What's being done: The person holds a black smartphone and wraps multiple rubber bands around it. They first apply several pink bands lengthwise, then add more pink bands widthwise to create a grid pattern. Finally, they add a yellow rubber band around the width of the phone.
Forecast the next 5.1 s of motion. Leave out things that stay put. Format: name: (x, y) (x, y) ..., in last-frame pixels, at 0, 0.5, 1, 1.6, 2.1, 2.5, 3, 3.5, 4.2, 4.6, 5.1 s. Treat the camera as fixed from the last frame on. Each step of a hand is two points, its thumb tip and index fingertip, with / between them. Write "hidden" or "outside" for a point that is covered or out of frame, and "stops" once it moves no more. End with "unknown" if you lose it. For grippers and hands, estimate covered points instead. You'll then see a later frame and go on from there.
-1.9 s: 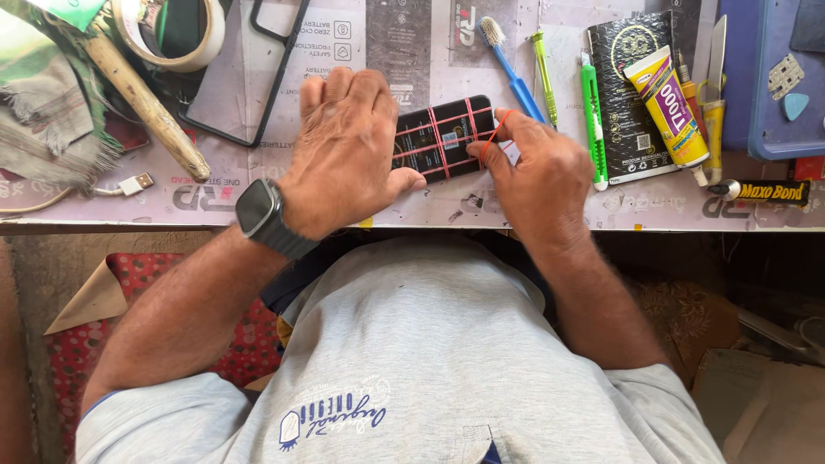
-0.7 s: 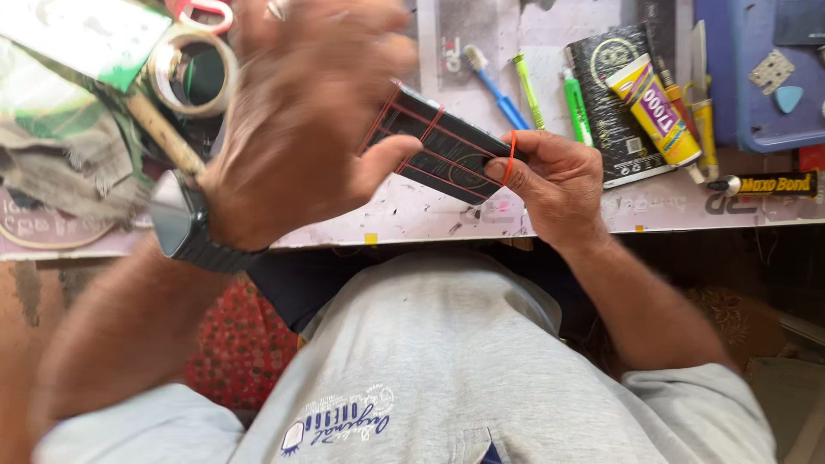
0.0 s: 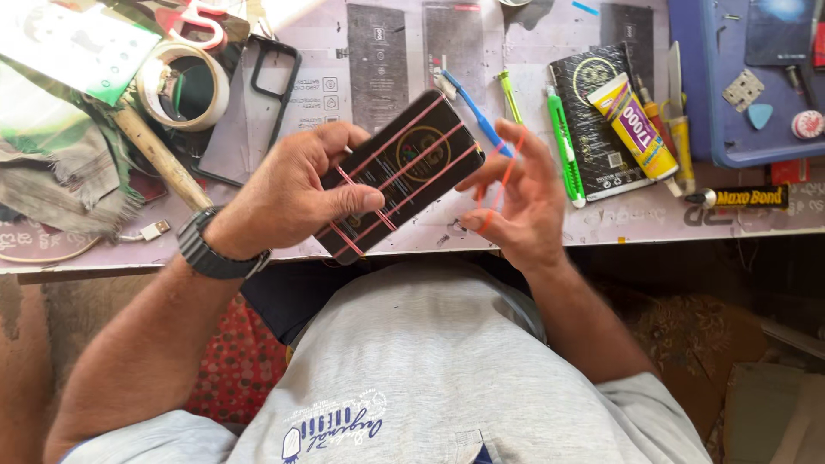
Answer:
black smartphone: (397, 177) (441, 222) (429, 181) (442, 177) (428, 159) (320, 64) (466, 246) (450, 316) (400, 151) (453, 241) (432, 289)
orange rubber band: (503, 183) (463, 206) (448, 223) (426, 187) (428, 168) (430, 169) (471, 216) (461, 297) (426, 200) (470, 222) (444, 286)
left hand: (380, 198)/(385, 168) (418, 240)/(421, 206) (419, 194)/(426, 157) (425, 186)/(447, 146) (412, 170)/(417, 121) (298, 76)/(296, 17) (455, 260)/(473, 246) (462, 313)/(479, 270) (376, 154)/(388, 112) (449, 257)/(458, 245) (433, 285)/(448, 237)
right hand: (466, 222)/(503, 128) (473, 241)/(449, 197) (430, 341)/(449, 314) (397, 270)/(416, 245) (425, 247)/(440, 225) (617, 321)/(580, 282) (526, 225)/(473, 151) (504, 301)/(459, 218) (546, 310)/(519, 299) (550, 238)/(475, 178) (486, 296)/(431, 230)

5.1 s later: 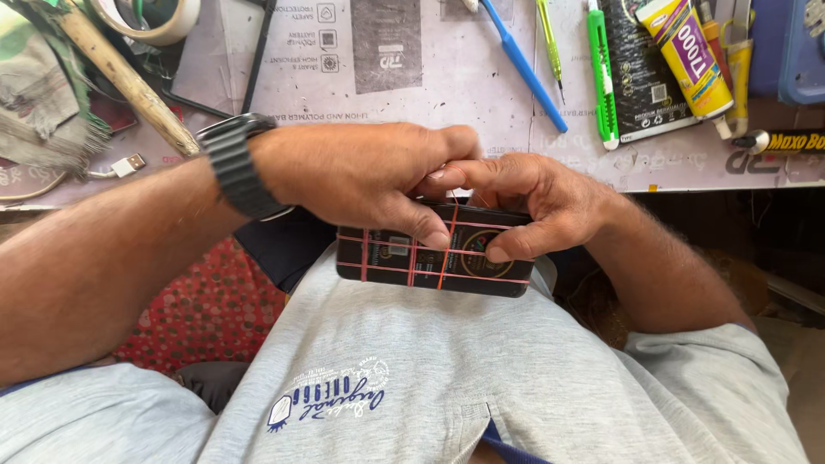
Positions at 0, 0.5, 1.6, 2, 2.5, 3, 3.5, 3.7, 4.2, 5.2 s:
black smartphone: (436, 249) (418, 120) (428, 114) (391, 135) (402, 124) (396, 122) (396, 123) (394, 119) (394, 119) (403, 140)
orange rubber band: (449, 245) (435, 134) (430, 127) (394, 137) (407, 130) (402, 118) (402, 118) (400, 146) (403, 142) (409, 136)
yellow rubber band: hidden hidden hidden hidden hidden hidden (750, 9) (558, 83) (466, 114) (492, 103)
left hand: (438, 245)/(456, 190) (404, 114)/(394, 97) (424, 100)/(432, 88) (401, 120)/(403, 100) (405, 119)/(389, 95) (352, 104)/(385, 48) (368, 95)/(394, 63) (460, 106)/(428, 62) (452, 80)/(423, 80) (396, 160)/(389, 129)
right hand: (496, 256)/(437, 181) (499, 241)/(480, 190) (488, 163)/(490, 126) (748, 13)/(735, 23) (745, 46)/(735, 32) (742, 14)/(744, 24) (720, 35)/(735, 27) (589, 81)/(621, 61) (479, 109)/(477, 123) (482, 112)/(485, 81)

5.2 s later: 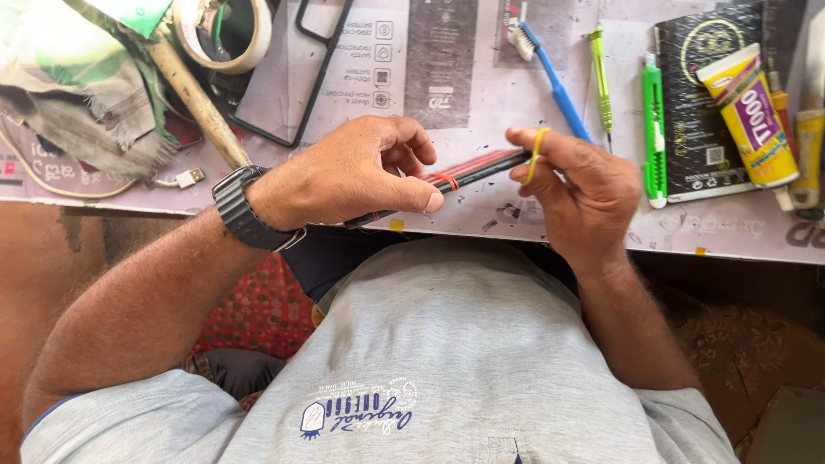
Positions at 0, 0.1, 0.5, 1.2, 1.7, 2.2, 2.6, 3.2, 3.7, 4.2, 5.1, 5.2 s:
black smartphone: (441, 186) (433, 185) (427, 184) (426, 189) (426, 187) (428, 180) (466, 171) (472, 113) (484, 115) (482, 117) (459, 167) (461, 174)
orange rubber band: (447, 182) (443, 181) (438, 181) (437, 187) (432, 187) (432, 179) (443, 158) (460, 124) (471, 126) (470, 134) (450, 169) (453, 175)
yellow rubber band: (534, 156) (521, 155) (517, 154) (516, 159) (518, 154) (517, 153) (517, 156) (510, 162) (513, 166) (552, 151) (547, 161) (548, 168)
left hand: (431, 203)/(428, 168) (426, 201)/(422, 171) (417, 205)/(438, 170) (419, 213)/(434, 189) (420, 210)/(426, 186) (427, 209)/(449, 191) (422, 202)/(453, 164) (427, 131)/(403, 94) (443, 130)/(418, 93) (445, 138)/(417, 85) (457, 189)/(459, 131) (456, 194)/(450, 162)
right hand: (522, 164)/(529, 133) (508, 163)/(515, 135) (496, 165)/(510, 143) (495, 167)/(505, 148) (494, 165)/(506, 145) (495, 164)/(509, 142) (494, 164)/(507, 144) (487, 177)/(510, 141) (498, 177)/(518, 152) (542, 149)/(547, 127) (528, 161)/(544, 128) (529, 166)/(542, 136)

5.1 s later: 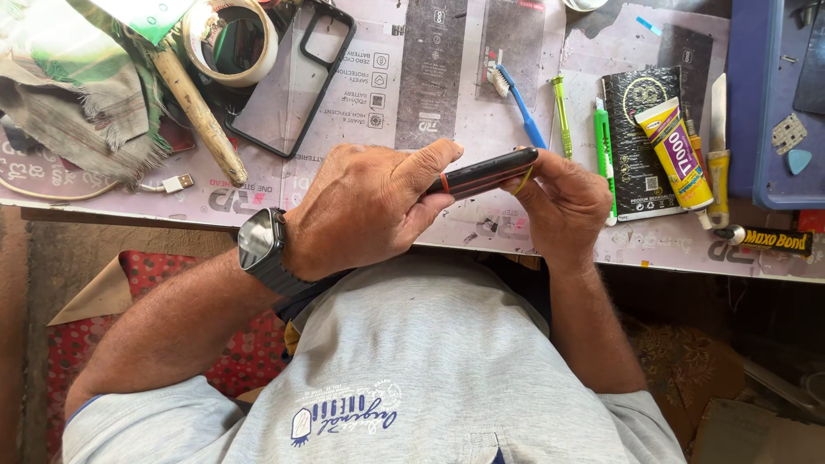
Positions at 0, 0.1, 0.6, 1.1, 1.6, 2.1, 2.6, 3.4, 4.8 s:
black smartphone: (451, 182) (453, 188) (466, 216) (457, 180) (460, 180) (439, 197) (457, 238) (434, 171) (326, 256)
orange rubber band: (443, 183) (446, 190) (449, 180) (454, 169) (451, 193) (436, 203) (439, 256) (424, 178) (330, 262)
yellow rubber band: (523, 182) (524, 188) (533, 218) (548, 212) (536, 198) (554, 196) (476, 216) (458, 180) (362, 265)
left hand: (449, 202)/(454, 148) (447, 206)/(444, 176) (450, 229)/(442, 210) (450, 211)/(459, 196) (465, 230)/(453, 158) (441, 202)/(449, 175) (445, 246)/(457, 221) (434, 194)/(434, 143) (299, 242)/(327, 216)
right hand: (507, 181)/(520, 152) (508, 186)/(519, 159) (514, 217)/(529, 197) (589, 206)/(532, 188) (530, 196)/(515, 173) (532, 215)/(548, 168) (466, 263)/(478, 162) (499, 244)/(490, 244) (424, 350)/(445, 321)

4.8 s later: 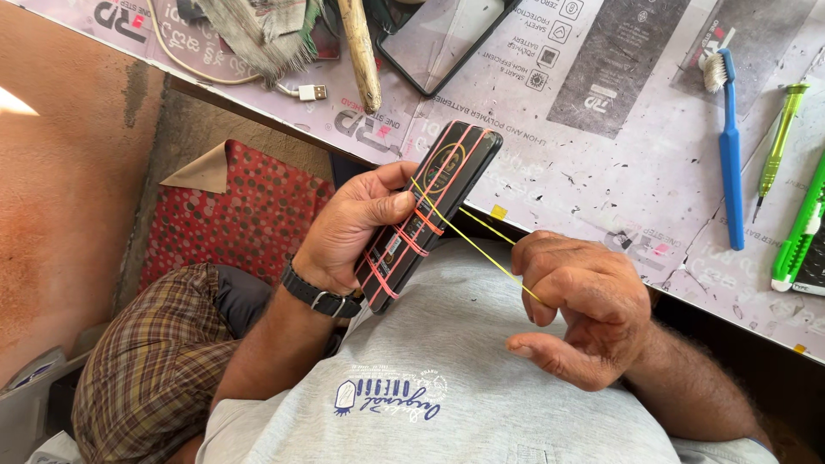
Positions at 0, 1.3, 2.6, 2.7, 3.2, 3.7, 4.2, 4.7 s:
black smartphone: (427, 215) (565, 245) (539, 187) (540, 177) (543, 176) (545, 219) (563, 262) (556, 268)
orange rubber band: (429, 223) (554, 212) (529, 212) (530, 200) (531, 200) (541, 221) (564, 279) (559, 287)
yellow rubber band: (470, 238) (563, 256) (559, 204) (559, 204) (559, 203) (569, 199) (577, 252) (571, 267)
left hand: (408, 194)/(438, 176) (528, 240)/(546, 228) (534, 172)/(546, 133) (534, 157)/(553, 96) (528, 156)/(557, 114) (546, 179)/(579, 184) (542, 252)/(553, 212) (531, 254)/(532, 239)
right hand: (511, 346)/(542, 325) (750, 281)/(605, 203) (565, 320)/(581, 289) (552, 315)/(576, 291) (567, 282)/(588, 271) (646, 255)/(716, 157) (610, 227)/(618, 193) (629, 232)/(624, 218)

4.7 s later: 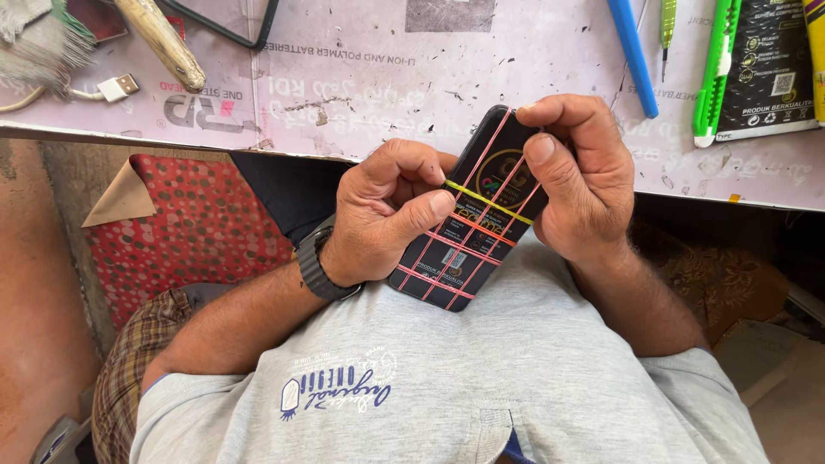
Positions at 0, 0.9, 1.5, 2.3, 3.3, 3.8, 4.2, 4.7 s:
black smartphone: (473, 209) (385, 190) (387, 191) (402, 189) (432, 86) (416, 81) (415, 78) (427, 53)
orange rubber band: (482, 229) (391, 198) (393, 204) (411, 198) (449, 102) (435, 99) (434, 94) (445, 75)
yellow rubber band: (489, 202) (389, 168) (394, 175) (412, 174) (443, 67) (428, 64) (427, 56) (442, 35)
yellow and purple T7000 glue tube: (817, 58) (817, 58) (817, 58) (817, 58) outside outside outside outside
small orange-handled screwdriver: outside outside outside outside outside outside outside (818, 40)
left hand: (441, 203)/(438, 184) (358, 155)/(380, 122) (367, 164)/(380, 122) (382, 160)/(397, 127) (439, 83)/(446, 29) (429, 75)/(431, 26) (428, 67)/(433, 16) (435, 55)/(445, 2)
right hand: (541, 143)/(533, 126) (415, 266)/(425, 166) (408, 266)/(407, 182) (439, 176)/(433, 165) (787, 75)/outside outside outside outside

